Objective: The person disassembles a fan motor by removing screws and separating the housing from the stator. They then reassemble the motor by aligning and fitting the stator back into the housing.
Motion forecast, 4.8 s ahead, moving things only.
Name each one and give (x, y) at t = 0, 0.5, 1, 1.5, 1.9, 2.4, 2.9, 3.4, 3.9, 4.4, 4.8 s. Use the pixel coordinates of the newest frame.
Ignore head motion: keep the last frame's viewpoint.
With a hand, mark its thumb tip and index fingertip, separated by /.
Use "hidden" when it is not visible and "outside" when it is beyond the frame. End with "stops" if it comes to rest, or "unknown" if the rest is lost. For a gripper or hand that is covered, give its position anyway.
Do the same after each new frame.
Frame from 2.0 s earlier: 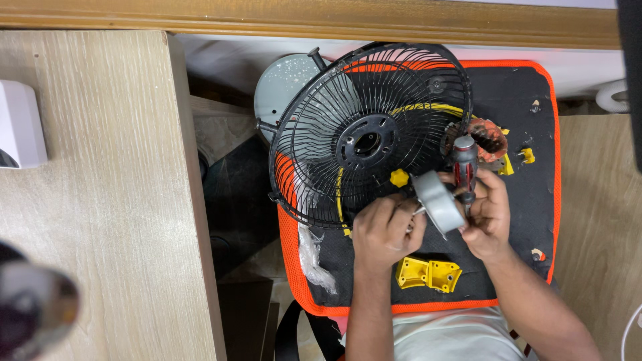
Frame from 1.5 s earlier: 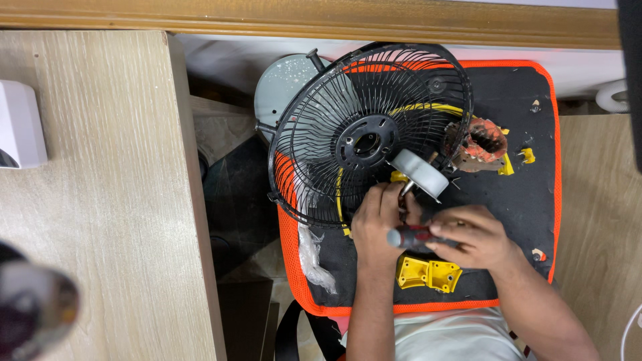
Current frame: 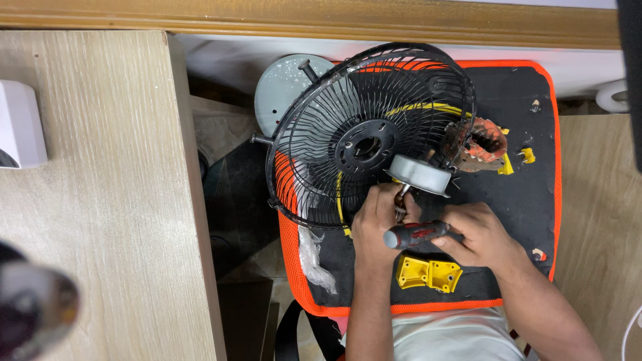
red and gray screwdriver: (423, 233) (424, 192) (426, 220) (424, 231) (462, 237) (498, 168) (538, 162) (520, 162) (450, 186) (473, 166) (476, 160)
gray motor housing cover: (419, 174) (420, 172) (418, 173) (427, 182) (426, 183) (425, 186) (423, 186) (416, 181) (411, 183) (438, 201) (449, 213)
metal rotor with shaft: (399, 211) (401, 212) (397, 204) (403, 215) (400, 219) (401, 222) (399, 223) (396, 219) (393, 219) (403, 227) (409, 231)
left hand: (406, 196)/(396, 190) (411, 197)/(396, 197) (408, 196)/(396, 191) (412, 199)/(402, 193) (410, 200)/(401, 196) (415, 204)/(404, 199) (413, 204)/(402, 199) (409, 201)/(398, 194) (407, 201)/(396, 195) (451, 242)/(414, 213) (454, 245)/(417, 224)
right hand: (431, 241)/(449, 231) (451, 195)/(455, 205) (442, 232)/(453, 222) (447, 228)/(457, 224) (477, 237)/(475, 228) (508, 196)/(487, 203) (536, 193)/(505, 208) (518, 195)/(489, 209) (471, 209)/(464, 220) (490, 210)/(471, 207) (466, 205)/(460, 194)

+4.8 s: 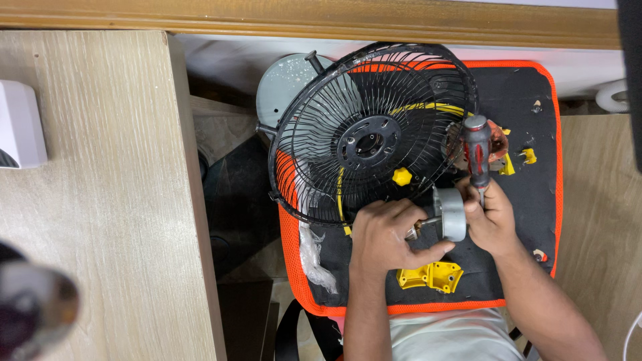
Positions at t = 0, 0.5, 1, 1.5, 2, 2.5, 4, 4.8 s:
red and gray screwdriver: (478, 160) (476, 155) (493, 145) (496, 150) (473, 159) (393, 181) stops
gray motor housing cover: (450, 214) (451, 213) (459, 215) (461, 224) (431, 230) (422, 215) (431, 205) (428, 197)
metal rotor with shaft: (410, 231) (413, 231) (423, 234) (438, 258) (394, 267) (403, 261) (424, 251) (435, 243)
stator with copper windings: (493, 143) (493, 143) (493, 143) (493, 143) (493, 143) (493, 143) (491, 191) (488, 204)
left hand: (455, 245)/(419, 224) (446, 231)/(421, 220) (445, 266)/(415, 207) (451, 236)/(443, 174) (448, 236)/(411, 198) (403, 205)/(393, 185) (446, 232)/(399, 173) (446, 218)/(391, 167)
right hand: (468, 206)/(462, 195) (468, 239)/(465, 196) (490, 214)/(471, 188) (507, 209)/(470, 203) (468, 199)/(451, 190) (473, 184)/(490, 175) (523, 209)/(489, 169) (468, 235)/(483, 215)

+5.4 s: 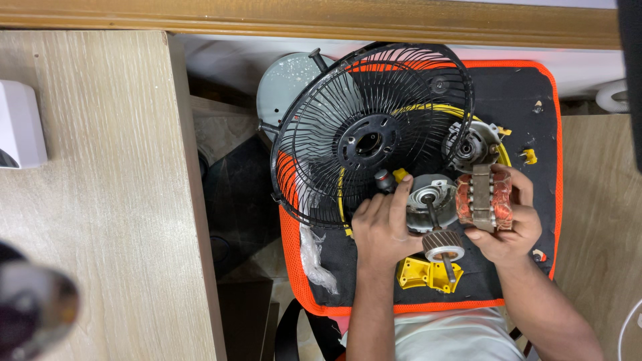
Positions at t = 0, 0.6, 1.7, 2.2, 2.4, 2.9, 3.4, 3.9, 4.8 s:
gray motor housing cover: (429, 203) (423, 199) (419, 197) (418, 191) (419, 186) (410, 178) (409, 176) (412, 182) (413, 182)
metal rotor with shaft: (442, 246) (448, 236) (449, 222) (465, 202) (468, 193) (461, 190) (459, 180) (462, 191) (449, 198)
stator with copper windings: (485, 199) (498, 209) (480, 236) (497, 202) (498, 193) (498, 208) (519, 190) (533, 187) (474, 205)
left hand: (451, 223)/(403, 173) (427, 222)/(402, 178) (431, 208)/(406, 185) (418, 208)/(415, 180) (426, 204)/(427, 179) (429, 202)/(409, 174) (423, 201)/(396, 173) (422, 204)/(399, 176) (414, 205)/(394, 177)
right hand: (465, 234)/(491, 207) (479, 249)/(512, 214) (447, 257)/(523, 226) (470, 231)/(510, 179) (508, 219)/(505, 161) (487, 241)/(517, 175) (560, 205)/(529, 164) (531, 211)/(561, 182) (444, 234)/(504, 195)

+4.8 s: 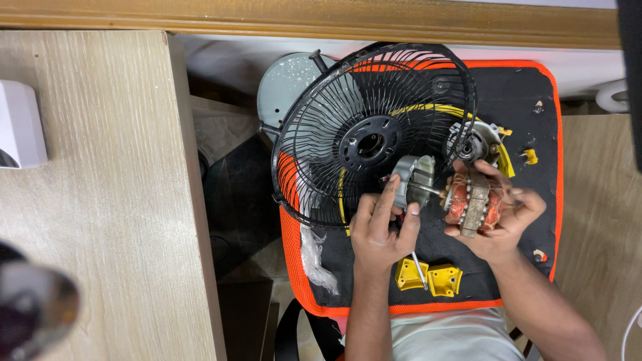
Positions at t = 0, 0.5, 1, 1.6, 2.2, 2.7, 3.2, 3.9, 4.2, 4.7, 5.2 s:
gray motor housing cover: (413, 182) (417, 175) (419, 174) (415, 177) (437, 189) (436, 196) (439, 205) (440, 204) (440, 202) (444, 200) (445, 207)
metal rotor with shaft: (449, 197) (444, 198) (439, 205) hidden hidden hidden hidden (456, 252) (458, 253) (457, 249) (456, 247)
stator with copper windings: (475, 204) (470, 211) (456, 223) (438, 212) (445, 235) (445, 241) (446, 246) (445, 225) (446, 224) (449, 220) (452, 227)
left hand: (414, 204)/(394, 176) (449, 231)/(408, 174) (468, 264)/(394, 167) (444, 236)/(389, 171) (455, 264)/(408, 180) (456, 271)/(409, 180) (455, 271)/(414, 194) (457, 269)/(421, 189) (452, 257)/(421, 185) (469, 277)/(422, 182) (465, 261)/(429, 193)
right hand: (444, 233)/(505, 194) (433, 229)/(491, 189) (426, 242)/(483, 213) (456, 232)/(472, 191) (468, 265)/(471, 182) (459, 270)/(471, 191) (451, 276)/(470, 200) (463, 268)/(468, 195) (466, 268)/(468, 195) (470, 262)/(469, 190) (467, 252)/(469, 194)

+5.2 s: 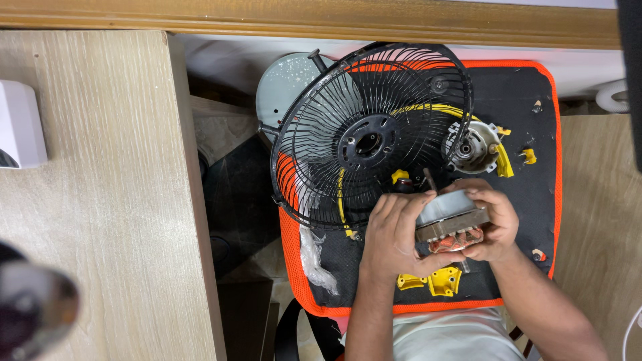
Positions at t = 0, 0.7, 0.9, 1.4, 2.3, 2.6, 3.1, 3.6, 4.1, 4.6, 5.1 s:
gray motor housing cover: (445, 208) (444, 202) (442, 200) (441, 202) (448, 197) (448, 197) (449, 195) (438, 191) (447, 180) (442, 184) (442, 184)
metal rotor with shaft: (456, 248) (461, 245) (454, 243) (468, 240) hidden hidden hidden (444, 234) (467, 220) (463, 223) (469, 219)
stator with copper windings: (452, 228) (458, 221) (454, 219) (456, 219) (465, 215) (464, 214) (458, 213) (444, 212) (461, 203) stops
left hand: (466, 261)/(429, 193) (466, 260)/(448, 203) (457, 247)/(445, 204) (452, 241)/(455, 211) (448, 235)/(455, 207) (453, 235)/(454, 204) (448, 223)/(432, 205) (431, 219)/(416, 199) (455, 246)/(442, 188) (452, 231)/(445, 193) (449, 228)/(448, 190)
right hand: (467, 253)/(470, 194) (470, 241)/(466, 192) (465, 238)/(465, 192) (480, 231)/(454, 185) (464, 234)/(482, 174) (462, 233)/(471, 182) (455, 234)/(469, 183) (455, 234)/(458, 183) (492, 218)/(477, 174) (486, 217)/(465, 175) (494, 206)/(464, 171)

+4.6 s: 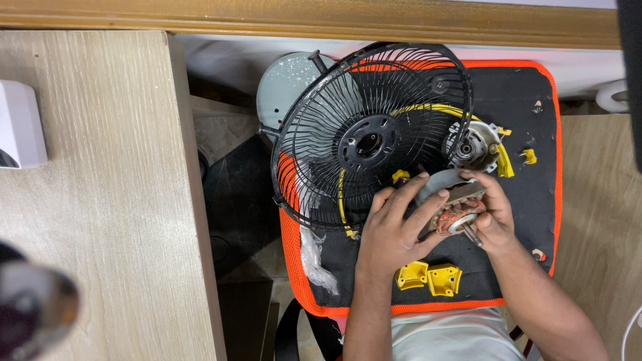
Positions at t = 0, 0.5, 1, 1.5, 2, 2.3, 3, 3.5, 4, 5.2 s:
gray motor housing cover: (441, 183) (442, 183) (444, 183) (444, 183) (442, 184) (441, 184) (440, 182) (445, 204) (443, 207) (434, 206)
metal rotor with shaft: (462, 223) (469, 219) (471, 220) (469, 219) (472, 217) (476, 215) (477, 213) (493, 212) (491, 210) (482, 214)
stator with copper windings: (457, 207) (460, 204) (462, 204) (460, 204) (459, 204) (461, 204) (461, 202) (471, 208) (469, 208) (458, 211)
left hand: (452, 231)/(445, 192) (449, 227)/(448, 189) (450, 224)/(448, 191) (451, 223)/(446, 187) (448, 228)/(445, 188) (440, 234)/(447, 190) (444, 230)/(442, 188) (450, 228)/(440, 176) (455, 237)/(454, 187) (446, 242)/(450, 190)
right hand: (486, 217)/(465, 175) (494, 206)/(464, 171) (497, 208)/(462, 171) (497, 208)/(461, 168) (496, 209)/(458, 172) (503, 198)/(456, 171) (510, 231)/(461, 168) (546, 220)/(464, 177) (543, 214)/(459, 170) (444, 247)/(461, 185)

